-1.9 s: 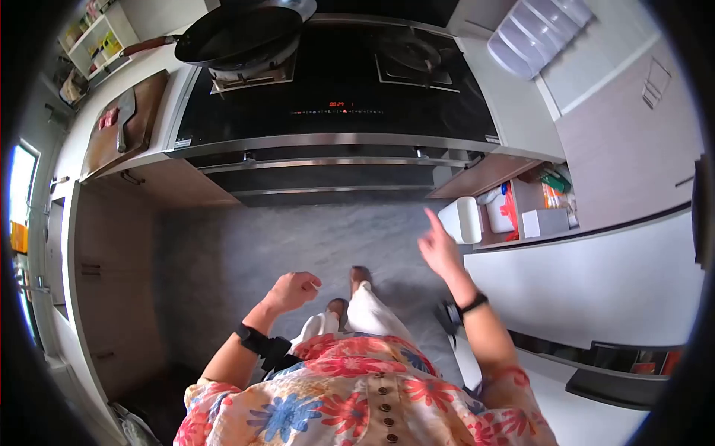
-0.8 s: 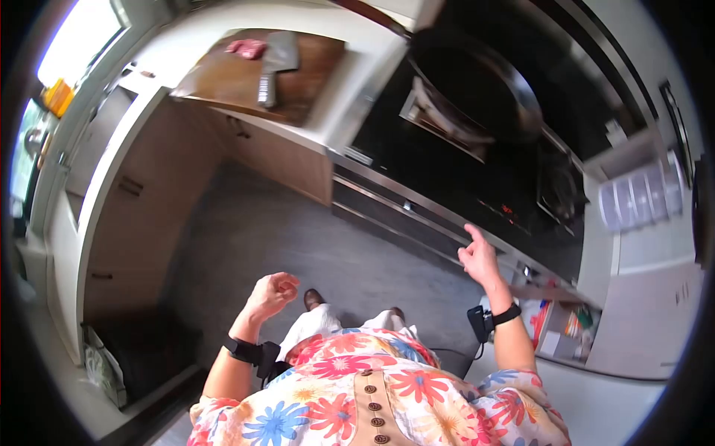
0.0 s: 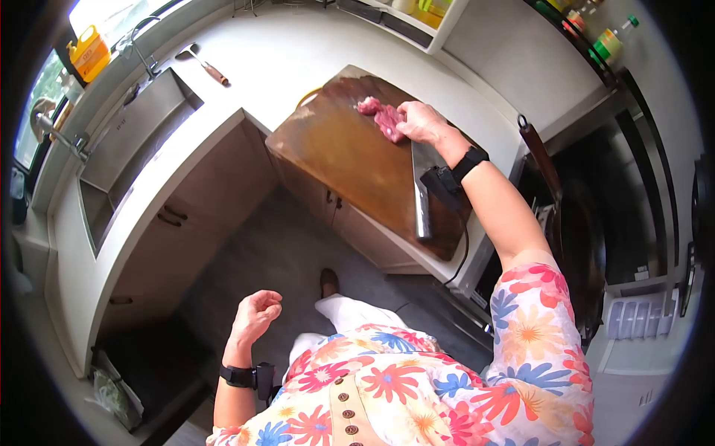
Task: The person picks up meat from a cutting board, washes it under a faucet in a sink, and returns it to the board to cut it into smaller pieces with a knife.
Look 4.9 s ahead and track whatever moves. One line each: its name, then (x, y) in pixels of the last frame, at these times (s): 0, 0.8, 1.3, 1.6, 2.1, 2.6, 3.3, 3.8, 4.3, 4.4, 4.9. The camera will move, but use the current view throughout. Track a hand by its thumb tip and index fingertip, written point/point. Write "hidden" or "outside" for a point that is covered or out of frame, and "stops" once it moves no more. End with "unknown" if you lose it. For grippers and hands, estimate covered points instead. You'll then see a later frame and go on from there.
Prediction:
large piece of raw meat: (391, 123) (395, 152) (400, 155) (357, 140) (154, 126) (93, 183) (92, 169) (98, 184) (99, 183) (99, 181) (103, 204)
small piece of raw meat: (369, 106) (358, 101) (351, 98) (299, 115) (142, 143) (83, 185) (83, 172) (88, 186) (89, 185) (89, 183) (93, 203)
left hand: (277, 305)/(279, 298) (371, 109)/(372, 108) (342, 94)/(359, 94) (286, 106)/(308, 109) (136, 139)/(151, 137) (84, 182)/(90, 175) (82, 170)/(89, 163) (88, 183)/(94, 177) (90, 181)/(96, 175) (90, 178)/(96, 173) (94, 200)/(100, 195)
right hand: (398, 124)/(397, 112) (392, 153)/(404, 153) (396, 153)/(401, 157) (351, 139)/(356, 139) (149, 135)/(155, 124) (84, 137)/(80, 135) (81, 141)/(82, 139) (77, 124)/(83, 126) (83, 121)/(89, 123) (85, 122)/(92, 124) (88, 162)/(93, 168)

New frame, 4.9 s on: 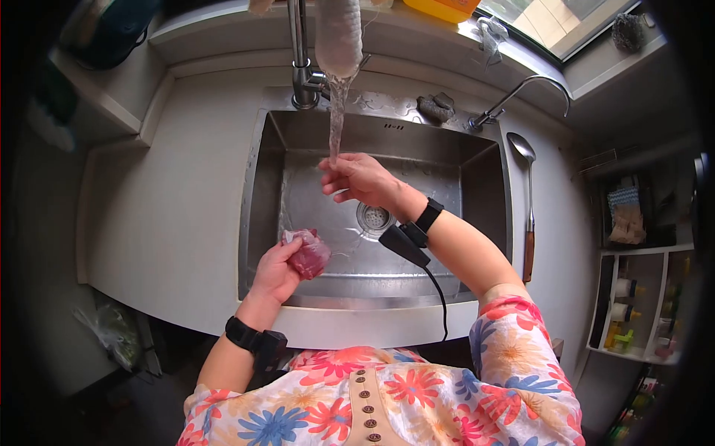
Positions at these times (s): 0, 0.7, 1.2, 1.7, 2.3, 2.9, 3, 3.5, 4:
large piece of raw meat: (309, 255) (318, 225) (333, 196) (343, 192) (342, 194) (345, 239) (342, 237) (321, 226) (503, 314)
small piece of raw meat: (293, 239) (297, 211) (321, 182) (335, 179) (331, 179) (334, 225) (331, 223) (329, 212) hidden
chrome faucet lever: (357, 67) (357, 67) (357, 67) (357, 67) (357, 67) (339, 68) (338, 78) hidden hidden
left hand: (299, 237)/(310, 231) (304, 211)/(314, 201) (335, 189)/(335, 176) (344, 189)/(342, 175) (340, 188)/(342, 177) (342, 239)/(346, 226) (338, 237)/(343, 223) (330, 224)/(337, 211) (522, 322)/(531, 313)
right hand: (328, 159)/(323, 170) (339, 170)/(337, 171) (327, 181)/(329, 180) (339, 182)/(338, 184) (369, 128)/(370, 118) (336, 83)/(340, 63) (360, 102)/(363, 83) (492, 342)/(493, 328) (500, 439)/(513, 434)

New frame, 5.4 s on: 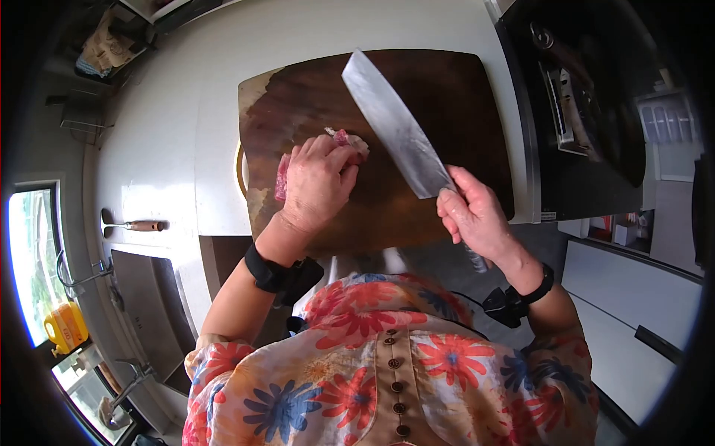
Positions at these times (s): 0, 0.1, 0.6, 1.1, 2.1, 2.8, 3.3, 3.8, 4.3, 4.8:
steel cleaver: (404, 139) (393, 140) (386, 131) (382, 123) (318, 79) (387, 111) (356, 127) (333, 118) (335, 106) (433, 107)
left hand: (348, 166)/(351, 162) (351, 160)/(355, 151) (349, 156)/(349, 144) (354, 153)/(354, 141) (356, 157)/(359, 147) (347, 161)/(356, 152) (347, 161)/(352, 150) (349, 161)/(353, 152) (343, 164)/(350, 155) (325, 138)/(338, 132)
right hand: (441, 193)/(432, 175) (435, 193)/(424, 176) (435, 183)/(426, 173) (439, 176)/(428, 162) (375, 139)/(380, 134) (438, 176)/(441, 173) (423, 182)/(420, 168) (416, 173)/(417, 162) (414, 154)/(422, 153) (475, 159)/(471, 165)

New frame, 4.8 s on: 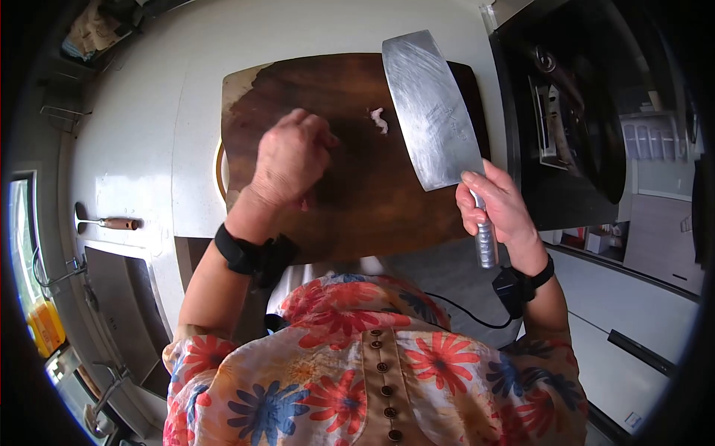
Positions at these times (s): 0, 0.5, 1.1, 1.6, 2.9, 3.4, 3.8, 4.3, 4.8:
steel cleaver: (436, 125) (424, 151) (411, 163) (443, 136) (260, 165) (310, 159) (317, 152) (301, 199) (232, 179)
large piece of raw meat: (297, 194) (297, 194) (279, 175) (255, 189) (278, 192) (213, 207) (270, 199) (266, 205) (261, 200)
small piece of raw meat: (327, 138) (284, 117) stops
left hand: (313, 143)/(327, 137) (273, 171)/(275, 152) (265, 176)/(270, 163) (248, 180)/(250, 158) (291, 215)/(294, 199) (224, 207)/(223, 191) (270, 220)/(265, 204) (282, 215)/(279, 206) (284, 215)/(282, 208)
right hand: (465, 174)/(460, 180) (458, 201)/(453, 208) (446, 213)/(451, 222) (474, 190)/(478, 200) (323, 199)/(326, 190) (370, 200)/(377, 196) (379, 206)/(385, 203) (368, 242)/(367, 230) (292, 203)/(298, 197)

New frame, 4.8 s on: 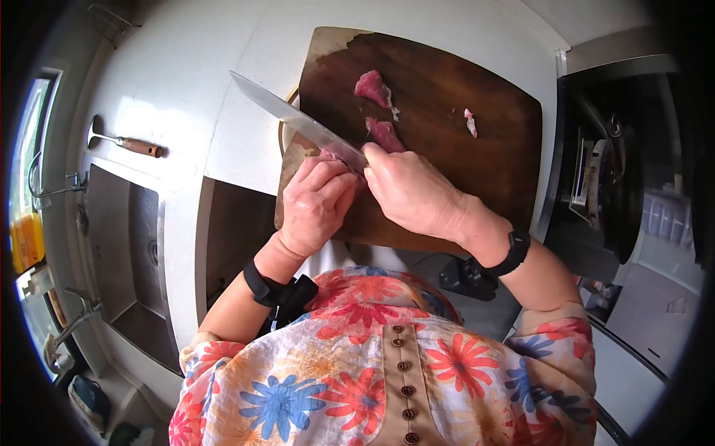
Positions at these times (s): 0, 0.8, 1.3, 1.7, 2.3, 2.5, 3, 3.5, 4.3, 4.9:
steel cleaver: (312, 130) (361, 161) (343, 144) (376, 151) (375, 149) (372, 150) (388, 146) (489, 163) (506, 187) (514, 198)
large piece of raw meat: (336, 163) (351, 181) (342, 194) (332, 184) stops
left hand: (351, 186)/(355, 178) (342, 190)/(359, 171) (345, 192)/(346, 189) (342, 197)/(324, 181) (337, 195)/(326, 180) (334, 189)/(326, 177) (329, 184)/(341, 167) (319, 141)/(318, 140) (307, 137)/(310, 134) (448, 116)/(454, 112)
right hand: (373, 176)/(379, 171) (424, 213)/(429, 202) (402, 190)/(407, 187) (429, 205)/(437, 203) (426, 207)/(428, 198) (425, 213)/(424, 196) (449, 210)/(441, 193) (506, 230)/(500, 218) (514, 249)/(510, 241) (516, 260)/(514, 251)

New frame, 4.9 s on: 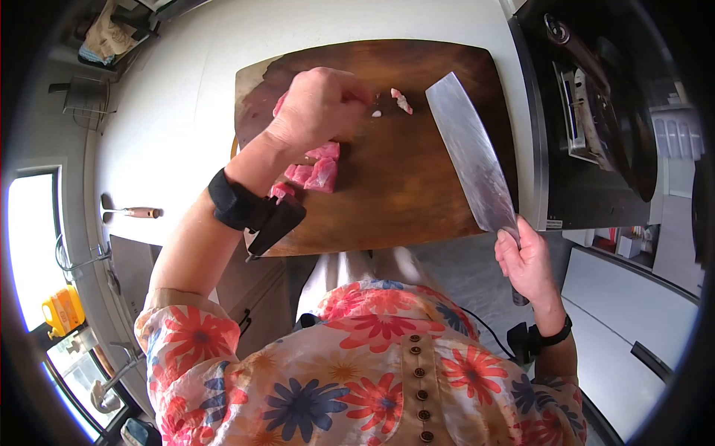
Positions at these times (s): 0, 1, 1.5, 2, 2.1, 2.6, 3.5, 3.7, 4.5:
steel cleaver: (477, 164) (418, 140) (415, 141) (418, 141) (411, 143) (313, 190) (307, 210) (272, 197) (304, 208)
pair of raw meat chunks: (313, 175) (328, 178) (275, 135) stops
left hand: (353, 106)/(363, 99) (312, 179)/(324, 164) (264, 161)/(261, 141) (288, 214)/(288, 188) (281, 211)/(275, 189) (292, 201)/(290, 193) (293, 210)/(291, 191) stops
right hand: (499, 233)/(495, 223) (462, 202)/(459, 194) (460, 205)/(454, 193) (460, 201)/(455, 191) (458, 207)/(452, 196) (385, 237)/(371, 215) (397, 249)/(367, 216) (354, 224)/(326, 199) (393, 243)/(369, 216)

